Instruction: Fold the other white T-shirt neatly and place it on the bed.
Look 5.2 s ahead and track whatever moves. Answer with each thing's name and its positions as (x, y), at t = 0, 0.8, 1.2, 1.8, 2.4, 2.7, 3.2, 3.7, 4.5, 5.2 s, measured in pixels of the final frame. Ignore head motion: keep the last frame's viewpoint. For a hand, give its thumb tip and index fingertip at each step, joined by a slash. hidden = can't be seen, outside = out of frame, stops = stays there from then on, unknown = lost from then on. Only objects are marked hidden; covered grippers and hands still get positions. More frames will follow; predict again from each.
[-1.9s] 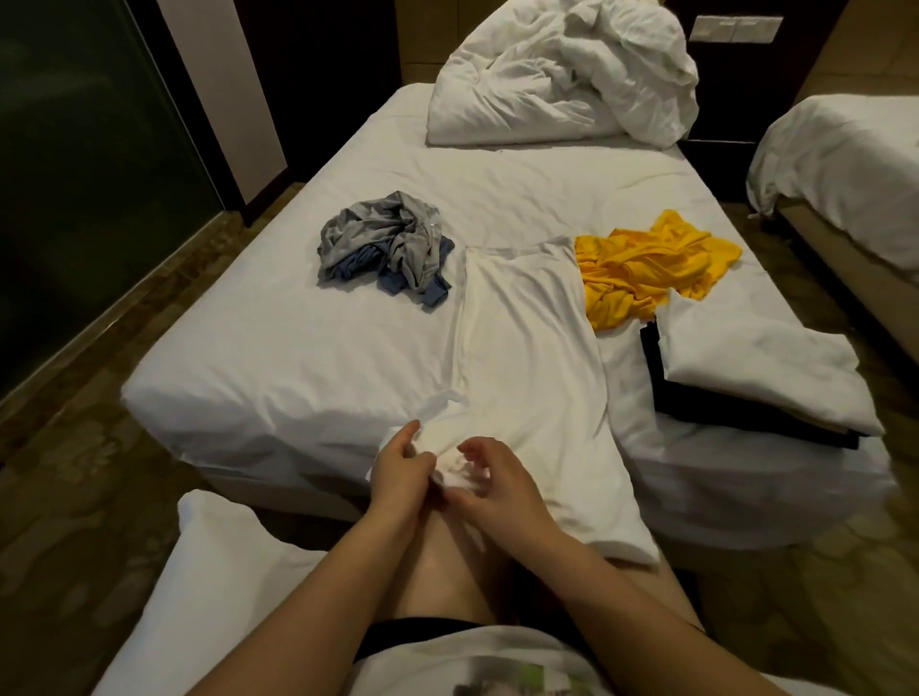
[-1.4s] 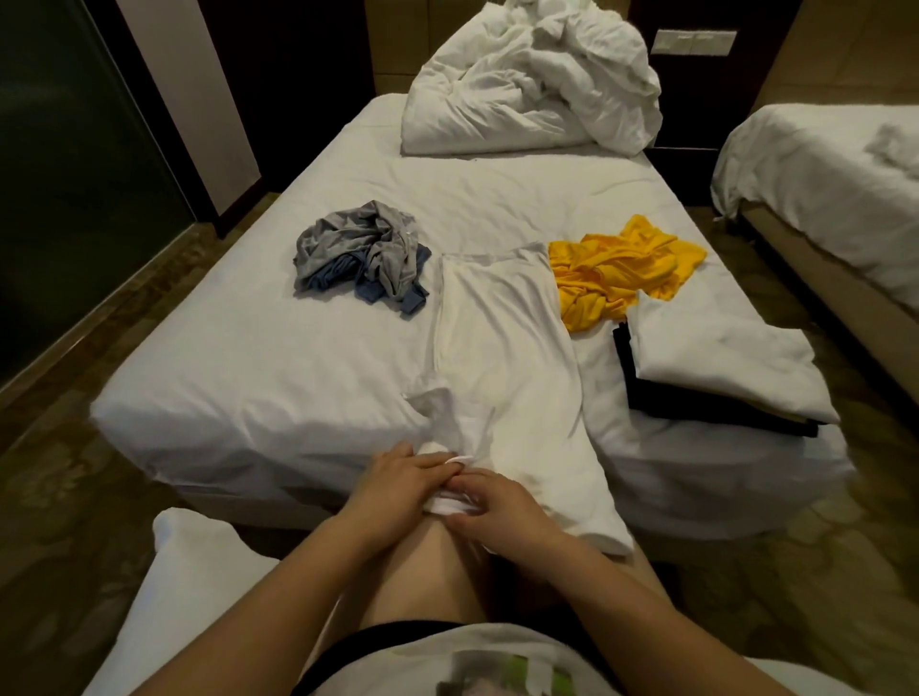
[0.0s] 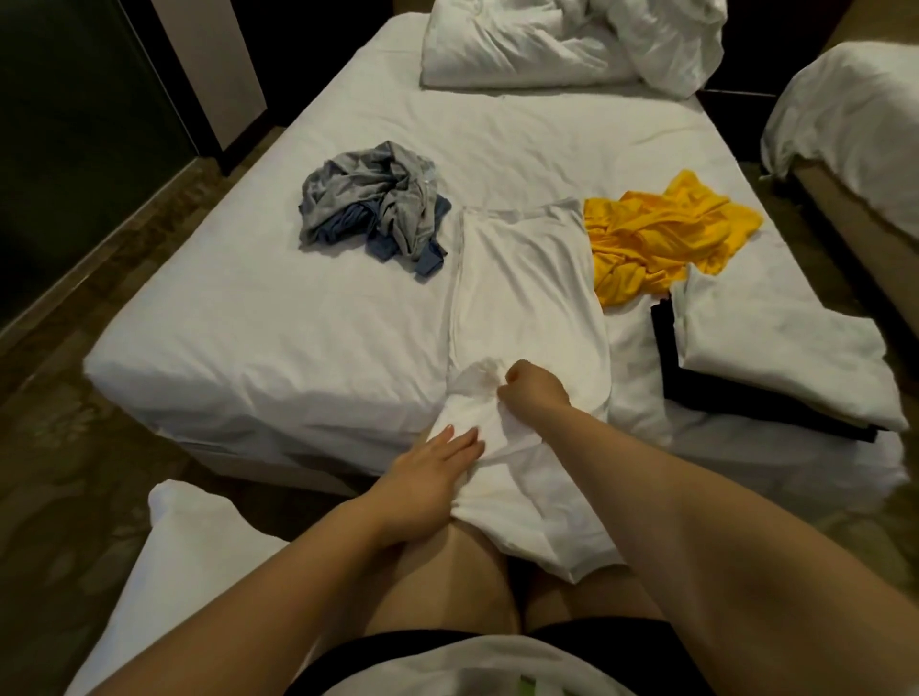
white T-shirt: (528, 376) (528, 357) (534, 393) (540, 384) (538, 411) (534, 435) (538, 441) (540, 325) (514, 340) (518, 335)
left hand: (454, 478)/(485, 429) (452, 475)/(485, 430) (473, 552)/(483, 458) (451, 479)/(437, 493) (432, 480)/(414, 465) (424, 483)/(424, 483) (447, 484)/(437, 488) (484, 271)/(490, 299) (455, 263)/(445, 260) (465, 387)/(457, 384)
right hand: (505, 385)/(512, 379) (484, 398)/(487, 353) (584, 625)/(558, 499) (602, 512)/(627, 551) (671, 520)/(656, 503) (675, 543)/(687, 546) (677, 509)/(690, 528) (639, 257)/(642, 247) (564, 246)/(586, 230) (576, 410)/(601, 384)

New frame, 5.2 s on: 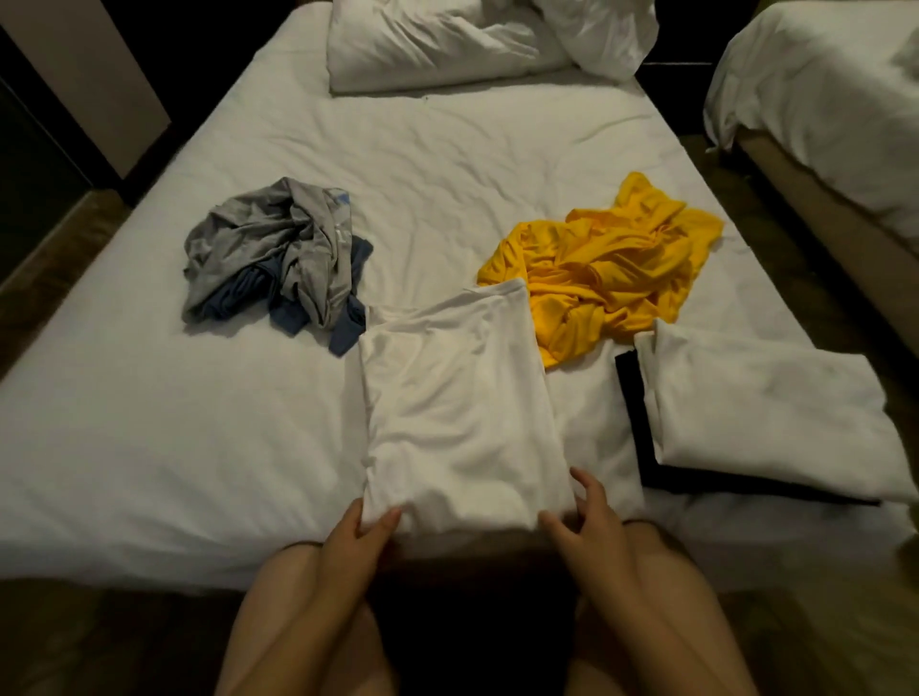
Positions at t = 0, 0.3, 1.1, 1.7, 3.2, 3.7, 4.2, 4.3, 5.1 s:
white T-shirt: (459, 423) (467, 449) (458, 527) (450, 434) (544, 376) (831, 364) (768, 382) (752, 393) (732, 393)
left hand: (400, 507)/(392, 500) (381, 540)/(384, 535) (365, 684)/(378, 643) (341, 387)/(342, 396) (467, 381)/(460, 326) (803, 376)/(764, 305) (765, 371)/(762, 308) (772, 369)/(764, 320) (704, 406)/(687, 346)
right hand: (539, 513)/(566, 470) (571, 530)/(583, 491) (590, 638)/(576, 622) (520, 369)/(522, 373) (627, 362)/(656, 300) outside (811, 357)/(841, 311) (772, 354)/(792, 311) (765, 383)/(799, 329)

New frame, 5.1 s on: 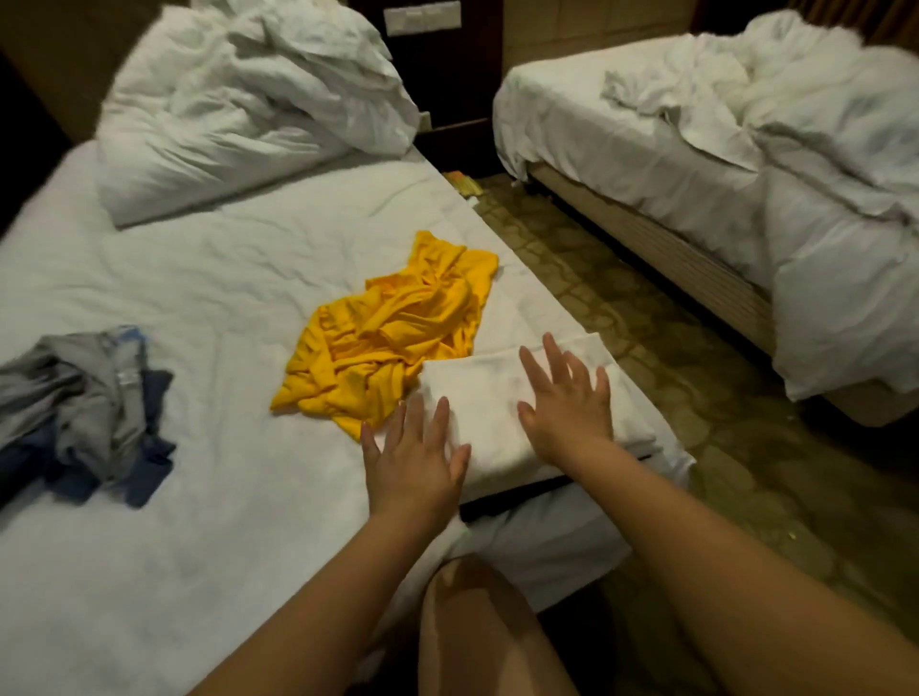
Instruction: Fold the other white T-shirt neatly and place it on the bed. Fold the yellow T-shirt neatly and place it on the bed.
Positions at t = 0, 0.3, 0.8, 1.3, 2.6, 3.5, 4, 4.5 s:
yellow T-shirt: (381, 333) (381, 333) (381, 333) (381, 333) (316, 381) (147, 253) (102, 372) (127, 419)
left hand: (464, 434)/(440, 386) (356, 478)/(318, 411) (198, 539)/(151, 473) (172, 482)/(137, 448) (201, 451)/(213, 443) (14, 219)/outside outside unknown
right hand: (516, 393)/(525, 340) (437, 424)/(443, 354) (316, 471)/(314, 400) (295, 412)/(315, 374) (315, 405)/(307, 371) outside outside outside

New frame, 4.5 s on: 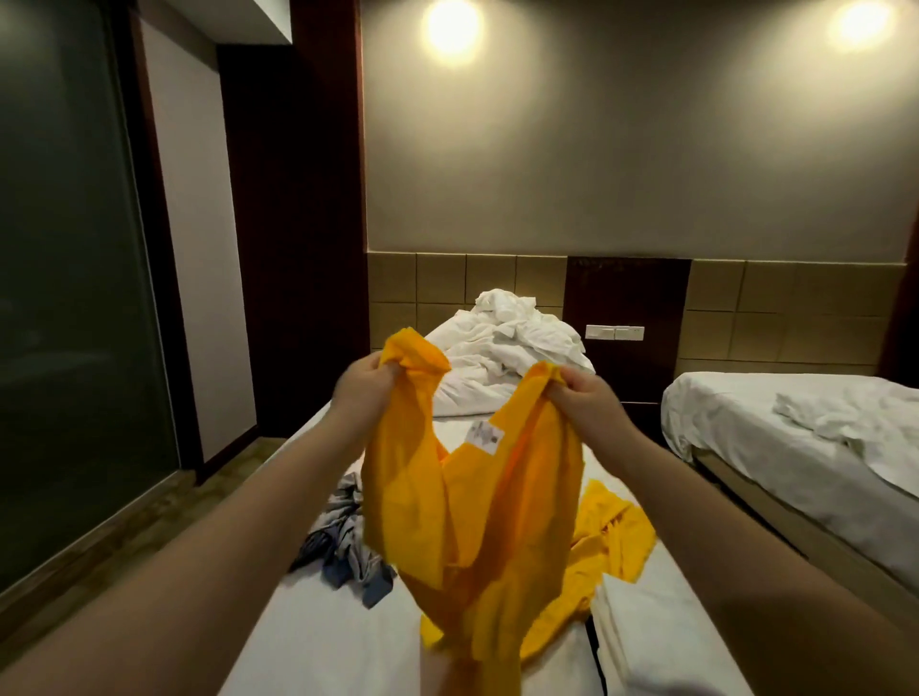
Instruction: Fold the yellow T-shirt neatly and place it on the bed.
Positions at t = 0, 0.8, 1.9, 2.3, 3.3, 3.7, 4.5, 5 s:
yellow T-shirt: (481, 524) (463, 554) (479, 441) (450, 476) (471, 480) (479, 463) (471, 464) (484, 531)
left hand: (396, 347)/(406, 356) (508, 402)/(514, 330) (385, 236)/(371, 245) (354, 274)/(342, 268) (341, 301)/(364, 312) (364, 271)/(368, 280) (346, 255)/(353, 258) (446, 333)/(460, 342)
right hand: (536, 380)/(525, 388) (498, 378)/(482, 377) (554, 317)/(554, 317) (557, 319)/(565, 289) (595, 281)/(588, 288) (604, 271)/(593, 276) (609, 251)/(604, 252) (516, 339)/(504, 340)

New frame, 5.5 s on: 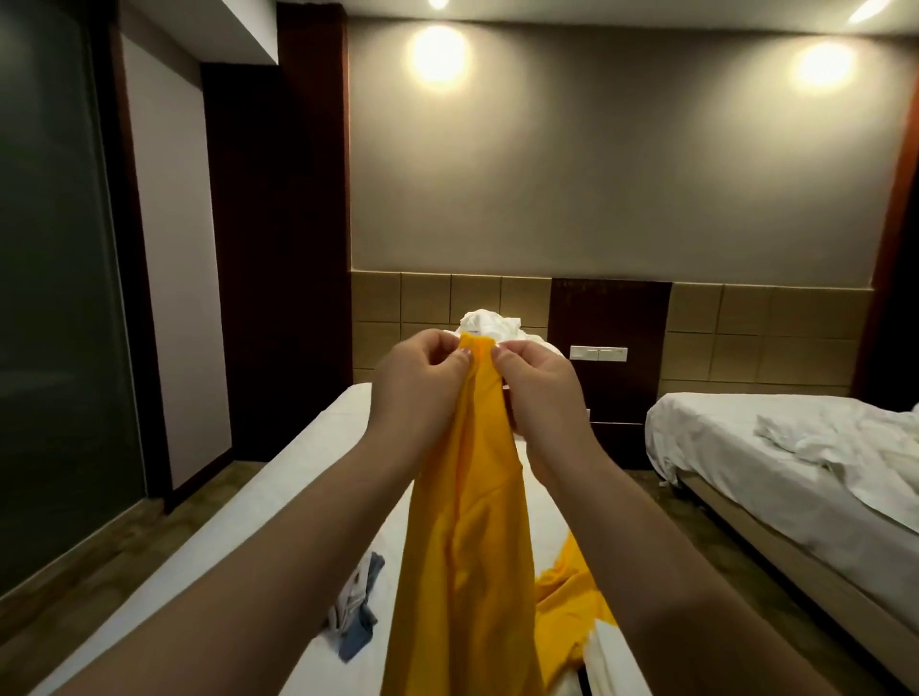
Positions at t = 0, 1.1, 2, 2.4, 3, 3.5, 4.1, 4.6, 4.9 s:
yellow T-shirt: (467, 538) (415, 497) (490, 452) (518, 464) (543, 503) (505, 476) (527, 453) (497, 494) (496, 508)
left hand: (463, 333)/(464, 333) (449, 289)/(461, 292) (458, 300)/(459, 301) (469, 405)/(457, 395) (425, 405)/(431, 408) (388, 338)/(401, 339) (384, 360)/(382, 343) (354, 346)/(350, 330) (356, 372)/(355, 351)
right hand: (497, 335)/(484, 342) (456, 289)/(478, 282) (447, 229)/(465, 254) (505, 249)/(509, 266) (582, 341)/(583, 345) (575, 359)/(579, 350) (576, 337)/(574, 306) (567, 328)/(561, 296) (573, 362)/(573, 332)

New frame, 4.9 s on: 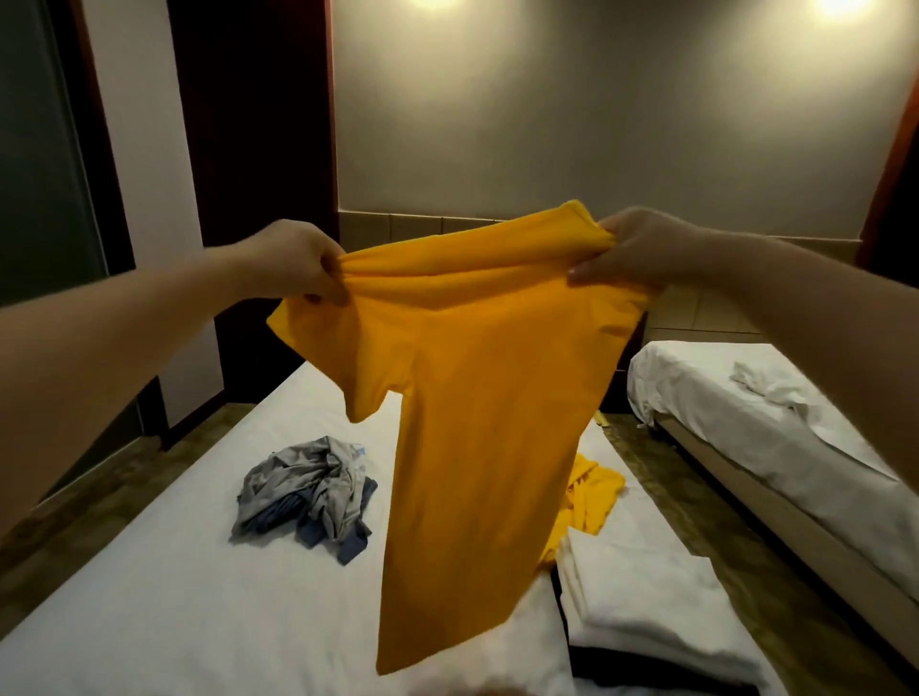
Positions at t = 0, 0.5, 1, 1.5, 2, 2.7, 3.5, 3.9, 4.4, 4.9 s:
yellow T-shirt: (481, 416) (489, 420) (478, 327) (447, 475) (445, 680) outside outside outside outside outside
left hand: (349, 290)/(347, 272) (374, 319)/(360, 312) (385, 255)/(382, 259) (339, 479)/(333, 464) outside outside outside outside outside outside
right hand: (557, 279)/(559, 253) (555, 304)/(551, 285) (529, 227)/(533, 235) (518, 481)/(519, 464) outside outside outside outside outside outside

